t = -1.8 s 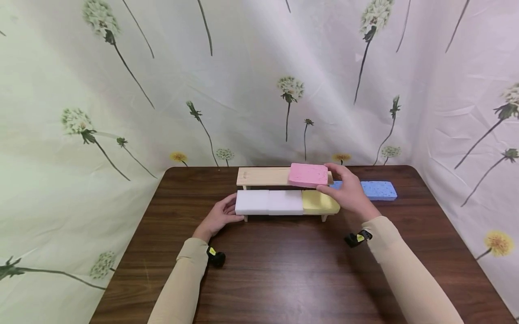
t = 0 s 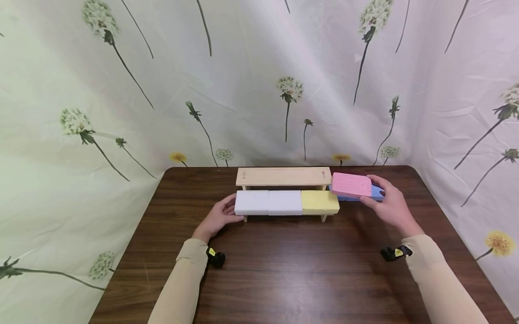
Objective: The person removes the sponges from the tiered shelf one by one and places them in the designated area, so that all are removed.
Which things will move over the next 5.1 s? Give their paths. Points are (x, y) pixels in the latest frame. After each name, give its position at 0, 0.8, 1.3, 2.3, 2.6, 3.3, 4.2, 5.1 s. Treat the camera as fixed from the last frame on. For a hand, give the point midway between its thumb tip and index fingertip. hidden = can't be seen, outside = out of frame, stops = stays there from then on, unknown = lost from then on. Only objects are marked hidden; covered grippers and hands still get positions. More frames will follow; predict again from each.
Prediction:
pink sponge: (351, 184) (363, 194) (366, 203) (359, 217) (357, 217) (355, 217) (353, 214) (352, 211)
right hand: (353, 187) (365, 196) (367, 205) (360, 216) (358, 217) (355, 217) (352, 214) (351, 210)

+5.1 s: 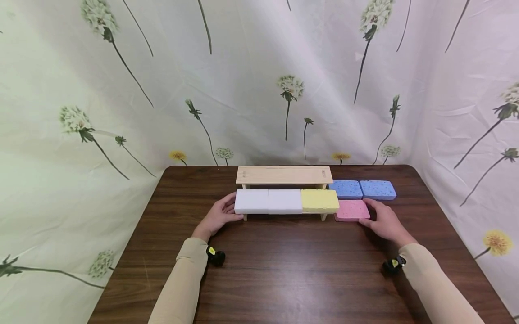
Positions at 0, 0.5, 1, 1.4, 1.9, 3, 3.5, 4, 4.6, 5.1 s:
yellow sponge: (320, 201) (320, 201) (320, 201) (320, 201) (320, 201) (320, 201) (322, 200) (325, 201) (333, 202) (341, 203)

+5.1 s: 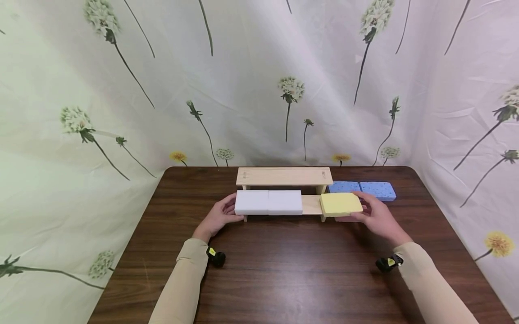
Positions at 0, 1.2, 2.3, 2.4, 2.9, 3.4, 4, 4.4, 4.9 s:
yellow sponge: (341, 204) (362, 205) (379, 204) (380, 204) (388, 206) (390, 208) (388, 210) stops
right hand: (341, 202) (361, 204) (379, 204) (381, 204) (388, 206) (390, 207) (389, 209) (389, 211) (385, 212)

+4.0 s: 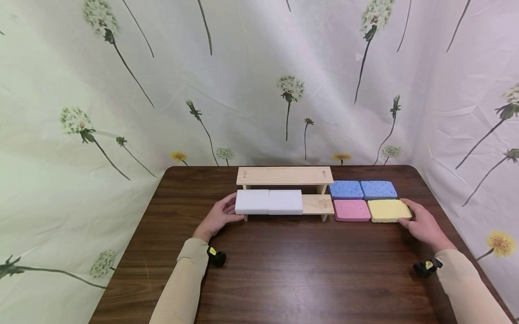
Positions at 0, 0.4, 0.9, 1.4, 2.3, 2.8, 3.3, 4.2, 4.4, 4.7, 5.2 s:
right hand: (391, 209) (390, 211) (386, 211) (385, 210) (383, 209) (383, 203) (379, 196) (339, 196) (330, 197) (319, 199) (304, 199)

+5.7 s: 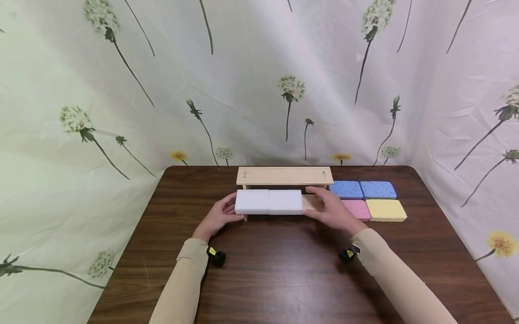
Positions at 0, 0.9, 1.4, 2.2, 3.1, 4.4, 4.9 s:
white sponge: (285, 202) (285, 202) (286, 202) (286, 203) (288, 204) (306, 208) (311, 210)
right hand: (294, 200) (287, 200) (287, 200) (287, 202) (289, 205) (306, 209) (311, 211)

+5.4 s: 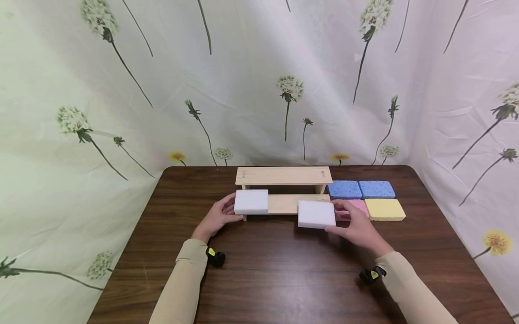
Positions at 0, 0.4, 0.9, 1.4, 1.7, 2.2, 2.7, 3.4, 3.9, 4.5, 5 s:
white sponge: (316, 214) (320, 216) (326, 218) (333, 221) (337, 223) (345, 227) (349, 232) (353, 234) stops
right hand: (316, 215) (320, 216) (326, 219) (333, 223) (338, 225) (345, 228) (350, 231) (352, 232) stops

